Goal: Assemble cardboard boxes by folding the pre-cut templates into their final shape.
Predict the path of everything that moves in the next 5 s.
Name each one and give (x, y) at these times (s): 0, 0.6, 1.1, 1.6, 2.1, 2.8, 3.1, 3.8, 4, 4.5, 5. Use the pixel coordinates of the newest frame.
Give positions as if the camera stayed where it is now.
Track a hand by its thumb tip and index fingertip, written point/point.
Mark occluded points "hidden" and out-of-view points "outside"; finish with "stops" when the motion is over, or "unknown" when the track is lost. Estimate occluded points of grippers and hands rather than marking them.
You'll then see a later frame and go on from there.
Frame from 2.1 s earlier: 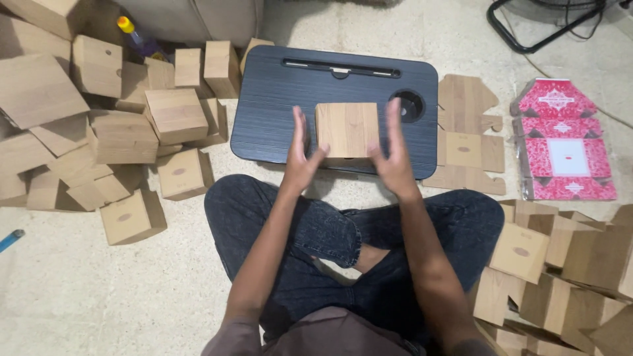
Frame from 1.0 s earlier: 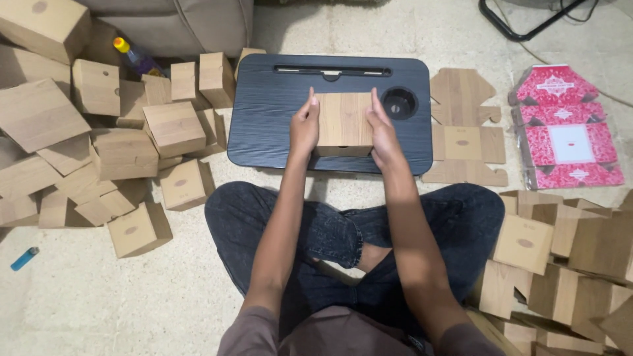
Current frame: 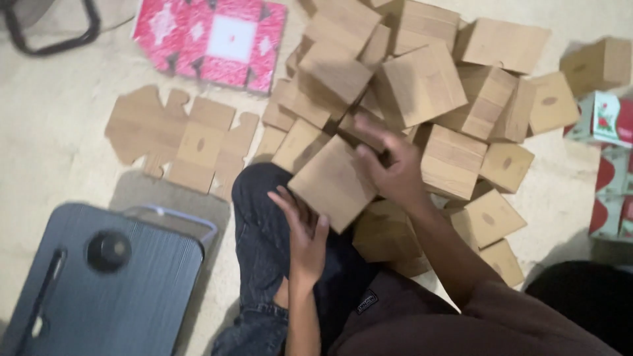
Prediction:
assembled wood-grain cardboard box: (334, 184) (354, 168) stops
flat wood-grain cardboard box template: (181, 141) (181, 141) (181, 141) (164, 128) (142, 127) (111, 318) outside (132, 350) (131, 354) (124, 342) outside
left hand: (330, 210)/(270, 190) (199, 161)/(178, 165) (198, 159)/(168, 168) (178, 157)/(159, 174) (180, 153)/(158, 162) (227, 346)/(225, 330) outside outside outside outside/(67, 347) outside
right hand: (354, 147)/(354, 121) (169, 82)/(168, 74) (211, 103)/(205, 76) (193, 116)/(198, 86) (168, 93)/(174, 94) outside outside outside outside outside outside

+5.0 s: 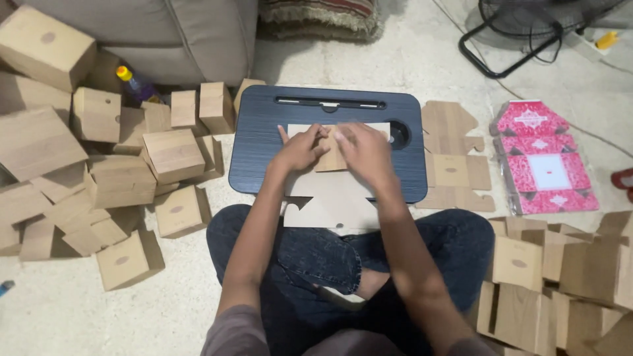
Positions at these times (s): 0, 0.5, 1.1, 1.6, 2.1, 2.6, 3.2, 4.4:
flat wood-grain cardboard box template: (334, 173) (338, 172) (347, 179) (344, 145) (345, 173) (347, 175) (351, 178) (354, 148)
left hand: (329, 147)/(325, 137) (319, 149)/(320, 129) (315, 132)/(315, 131) (362, 189)/(350, 150) (364, 261)/(358, 243) (349, 157)/(342, 136) (302, 188)/(319, 143) (360, 243)/(358, 187)
right hand: (335, 135)/(335, 128) (341, 146)/(353, 121) (368, 133)/(368, 134) (368, 78)/(367, 79) (364, 206)/(360, 205) (324, 171)/(332, 136) (401, 181)/(383, 141) (345, 232)/(342, 170)

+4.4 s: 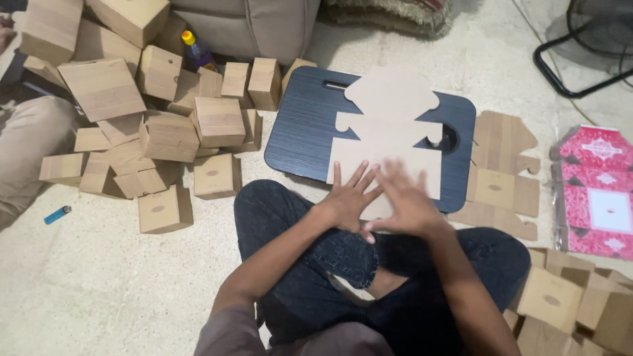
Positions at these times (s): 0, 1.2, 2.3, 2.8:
flat wood-grain cardboard box template: (388, 148) (379, 127) (389, 132) (364, 164)
left hand: (376, 244)/(385, 188) (371, 158)/(379, 147) (351, 207)/(367, 195) (396, 248)/(405, 235)
right hand: (362, 231)/(371, 168) (365, 188)/(364, 160) (423, 188)/(464, 163) (430, 168)/(495, 141)

